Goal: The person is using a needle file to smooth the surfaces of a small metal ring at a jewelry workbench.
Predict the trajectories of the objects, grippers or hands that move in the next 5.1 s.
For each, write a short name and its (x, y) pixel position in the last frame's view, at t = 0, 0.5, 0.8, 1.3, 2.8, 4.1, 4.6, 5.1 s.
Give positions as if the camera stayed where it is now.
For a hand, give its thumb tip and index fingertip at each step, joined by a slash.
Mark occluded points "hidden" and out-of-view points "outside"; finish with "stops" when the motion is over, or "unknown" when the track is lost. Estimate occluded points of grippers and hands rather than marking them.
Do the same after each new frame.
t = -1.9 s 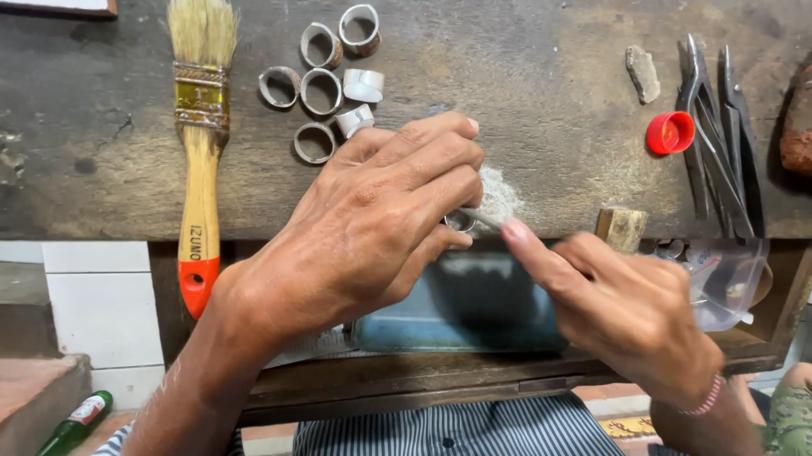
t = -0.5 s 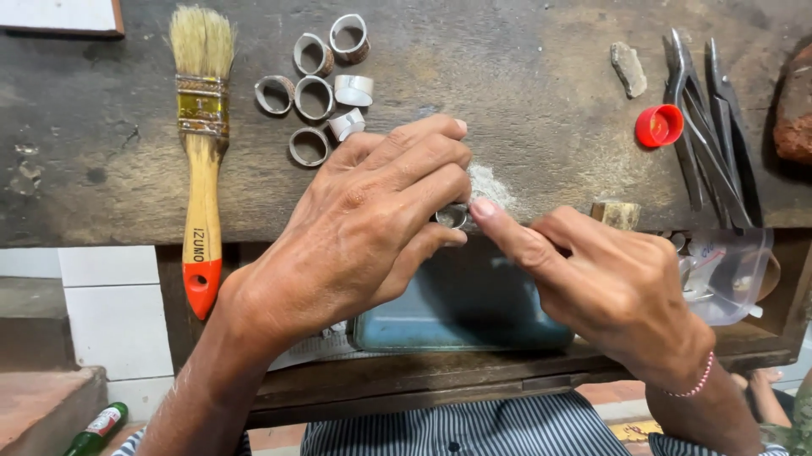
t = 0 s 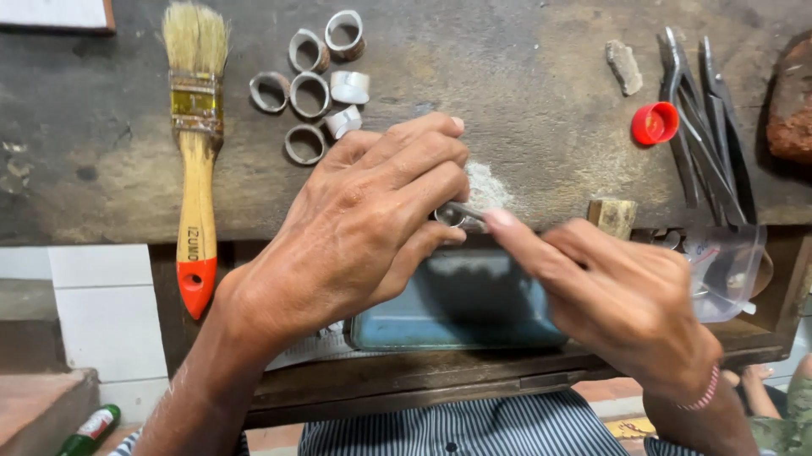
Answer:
steel needle file: (475, 214) (484, 223) (467, 207) (520, 217) (488, 222) (496, 215) (487, 221) (481, 212)
left hand: (457, 226)/(450, 204) (455, 226)/(450, 202) (453, 227)/(451, 202) (470, 233)/(448, 203) (462, 226)/(451, 203) (476, 222)/(450, 197) (473, 217)/(455, 199) (469, 215)/(453, 200)
right hand: (559, 232)/(498, 215) (583, 248)/(516, 229) (532, 221)/(491, 207) (591, 253)/(554, 232) (572, 254)/(524, 229) (563, 253)/(536, 221) (563, 256)/(519, 225) (551, 236)/(499, 213)

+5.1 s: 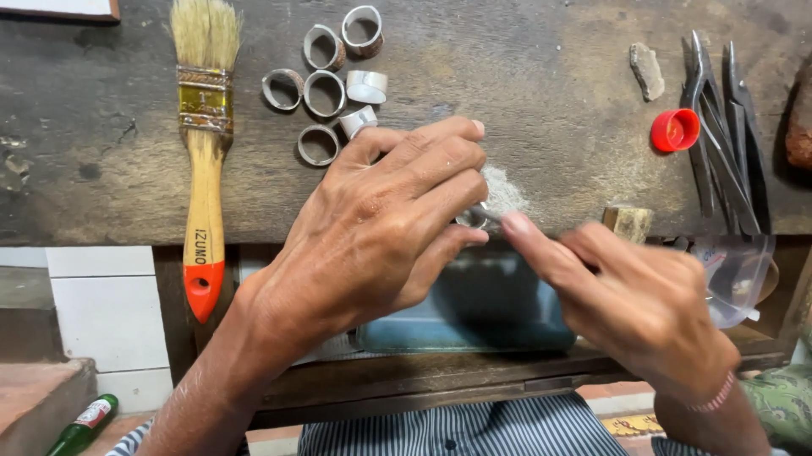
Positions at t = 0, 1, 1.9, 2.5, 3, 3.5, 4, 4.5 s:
steel needle file: (492, 218) (485, 210) (490, 225) (487, 220) (526, 235) (504, 229) (492, 223) (494, 237)
left hand: (481, 221)/(466, 206) (475, 227)/(465, 210) (483, 224)/(465, 206) (461, 228)/(464, 210) (480, 230)/(460, 209) (471, 232)/(471, 213) (469, 228)/(472, 212) (469, 224)/(469, 213)
right hand: (564, 244)/(512, 220) (552, 236)/(503, 215) (566, 251)/(509, 226) (556, 241)/(502, 224) (613, 277)/(565, 259) (581, 261)/(528, 245) (549, 251)/(507, 229) (570, 271)/(515, 250)

